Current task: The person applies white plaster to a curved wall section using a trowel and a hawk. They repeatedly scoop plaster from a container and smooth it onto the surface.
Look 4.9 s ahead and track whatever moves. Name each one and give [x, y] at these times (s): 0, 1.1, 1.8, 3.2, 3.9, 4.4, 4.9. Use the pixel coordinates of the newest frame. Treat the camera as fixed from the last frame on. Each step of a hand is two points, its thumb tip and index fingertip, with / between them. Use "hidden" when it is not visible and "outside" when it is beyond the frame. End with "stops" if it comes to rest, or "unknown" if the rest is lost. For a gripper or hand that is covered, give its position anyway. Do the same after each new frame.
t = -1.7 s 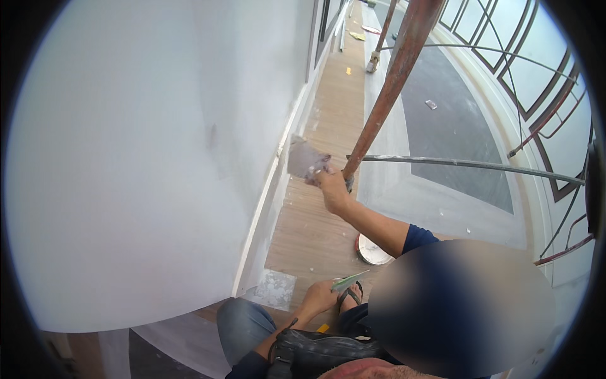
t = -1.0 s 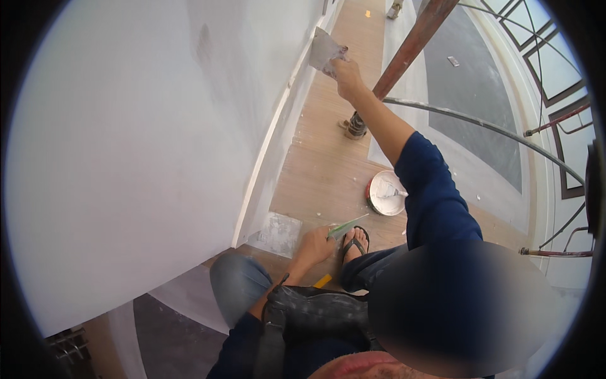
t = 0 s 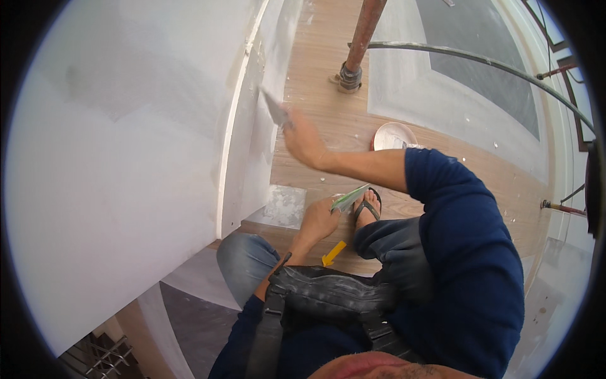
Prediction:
small metal plaster scraper: [275, 107] [290, 73] hidden outside outside outside [272, 19]
wide green plastic spreader: [349, 198] [355, 200] [354, 197] [333, 197] [335, 194] [329, 198] [345, 198]
left hand: [337, 209]/[342, 197] [341, 211]/[346, 199] [343, 209]/[346, 196] [323, 209]/[324, 196] [326, 208]/[326, 194] [320, 212]/[321, 198] [333, 211]/[336, 199]
right hand: [284, 124]/[280, 102] [299, 93]/[292, 83] outside outside outside outside [280, 41]/[271, 36]

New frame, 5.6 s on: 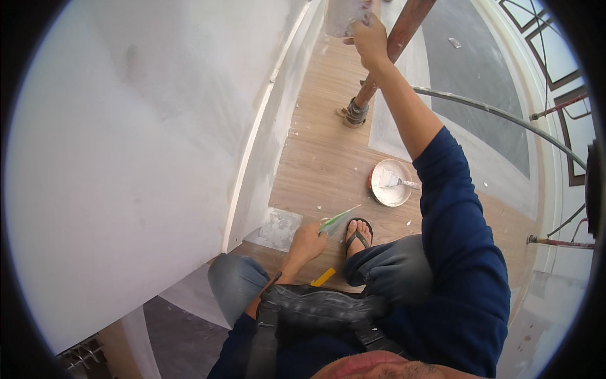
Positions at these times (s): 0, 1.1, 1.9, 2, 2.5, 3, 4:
small metal plaster scraper: [347, 17] hidden [327, 9] [326, 12] [307, 37] [296, 67] [302, 69]
right hand: [354, 21]/[349, 13] [339, 1]/outside [343, 11]/[332, 9] [345, 16]/[333, 13] [334, 42]/[316, 36] [323, 77]/[305, 66] [327, 84]/[310, 72]

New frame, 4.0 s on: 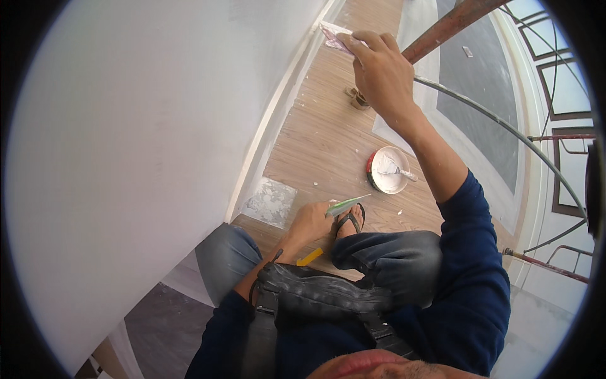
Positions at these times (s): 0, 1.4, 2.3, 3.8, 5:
small metal plaster scraper: [336, 37] [321, 67] [302, 81] [365, 30] [364, 20]
right hand: [359, 58]/[344, 42] [332, 102]/[322, 77] [327, 104]/[306, 82] [368, 34]/[362, 22] [365, 25]/[354, 10]

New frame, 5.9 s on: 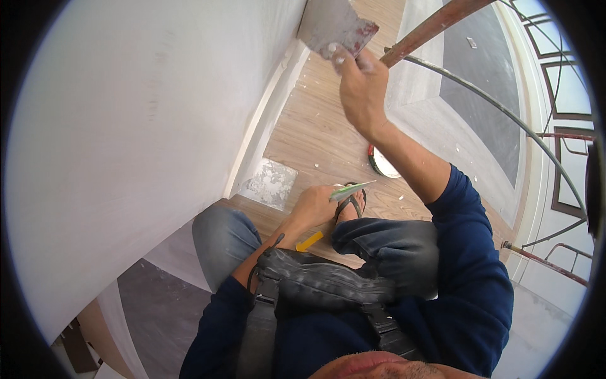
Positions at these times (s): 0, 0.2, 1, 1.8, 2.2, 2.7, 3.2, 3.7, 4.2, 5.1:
small metal plaster scraper: [334, 27] [296, 87] [331, 16] [278, 147] [378, 83] [354, 29] [269, 135] outside [325, 24] [349, 7]
wide green plastic spreader: [349, 190] [346, 195] [353, 191] [359, 190] [362, 190] [304, 175] [263, 219] [205, 269] [230, 243] [267, 229]
left hand: [335, 198]/[340, 190] [340, 198]/[345, 193] [342, 196]/[346, 188] [343, 200]/[347, 195] [347, 197]/[351, 188] [290, 198]/[293, 180] [257, 269]/[228, 239] [218, 308]/[175, 276] [235, 284]/[194, 248] [258, 273]/[226, 236]
right hand: [335, 52]/[329, 51] [315, 112]/[309, 95] [352, 35]/[340, 19] [313, 173]/[281, 152] [387, 107]/[382, 91] [362, 41]/[359, 32] [294, 140]/[290, 125] outside [340, 38]/[337, 24] outside

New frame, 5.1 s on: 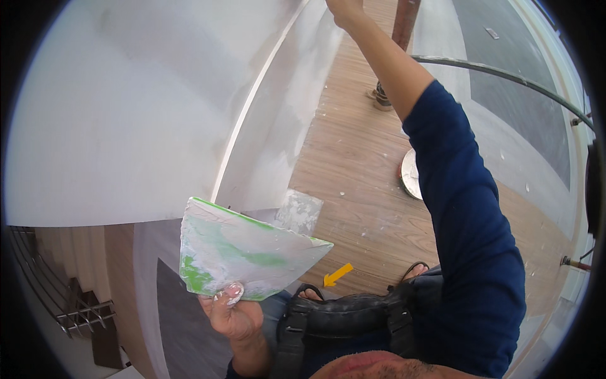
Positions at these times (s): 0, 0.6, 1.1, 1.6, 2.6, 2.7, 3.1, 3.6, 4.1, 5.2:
small metal plaster scraper: [320, 22] [331, 5] [304, 17] [335, 15] [299, 30] [297, 34] outside [326, 66] [319, 82] [308, 70]
wide green plastic spreader: [244, 252] [249, 250] [249, 251] [264, 257] [300, 270] [299, 271] [309, 266] [207, 260] [194, 263] [200, 273]
right hand: outside outside [314, 7]/outside [347, 1]/outside [312, 21]/[316, 2] [311, 24]/[316, 5] [361, 17]/outside [335, 81]/[333, 69] [331, 97]/[330, 87] [311, 89]/[314, 69]

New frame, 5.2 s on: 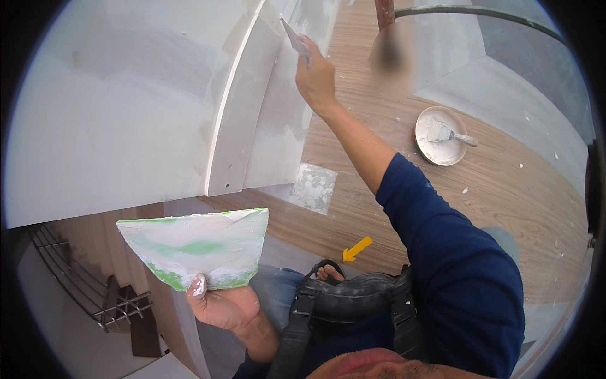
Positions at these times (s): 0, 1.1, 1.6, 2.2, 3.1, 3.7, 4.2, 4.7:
small metal plaster scraper: [295, 41] [271, 42] [265, 70] [354, 55] [327, 72] [290, 41] [315, 45] [290, 46]
wide green plastic spreader: [199, 248] hidden [209, 240] [217, 256] [202, 259] [201, 267] [209, 261] [209, 262]
right hand: [302, 58]/[302, 39] [283, 64]/[276, 43] [285, 84]/[278, 68] [364, 58]/[358, 53] [339, 65]/[334, 63] [286, 37]/[288, 43] [318, 54]/[313, 56] [291, 54]/[291, 61]

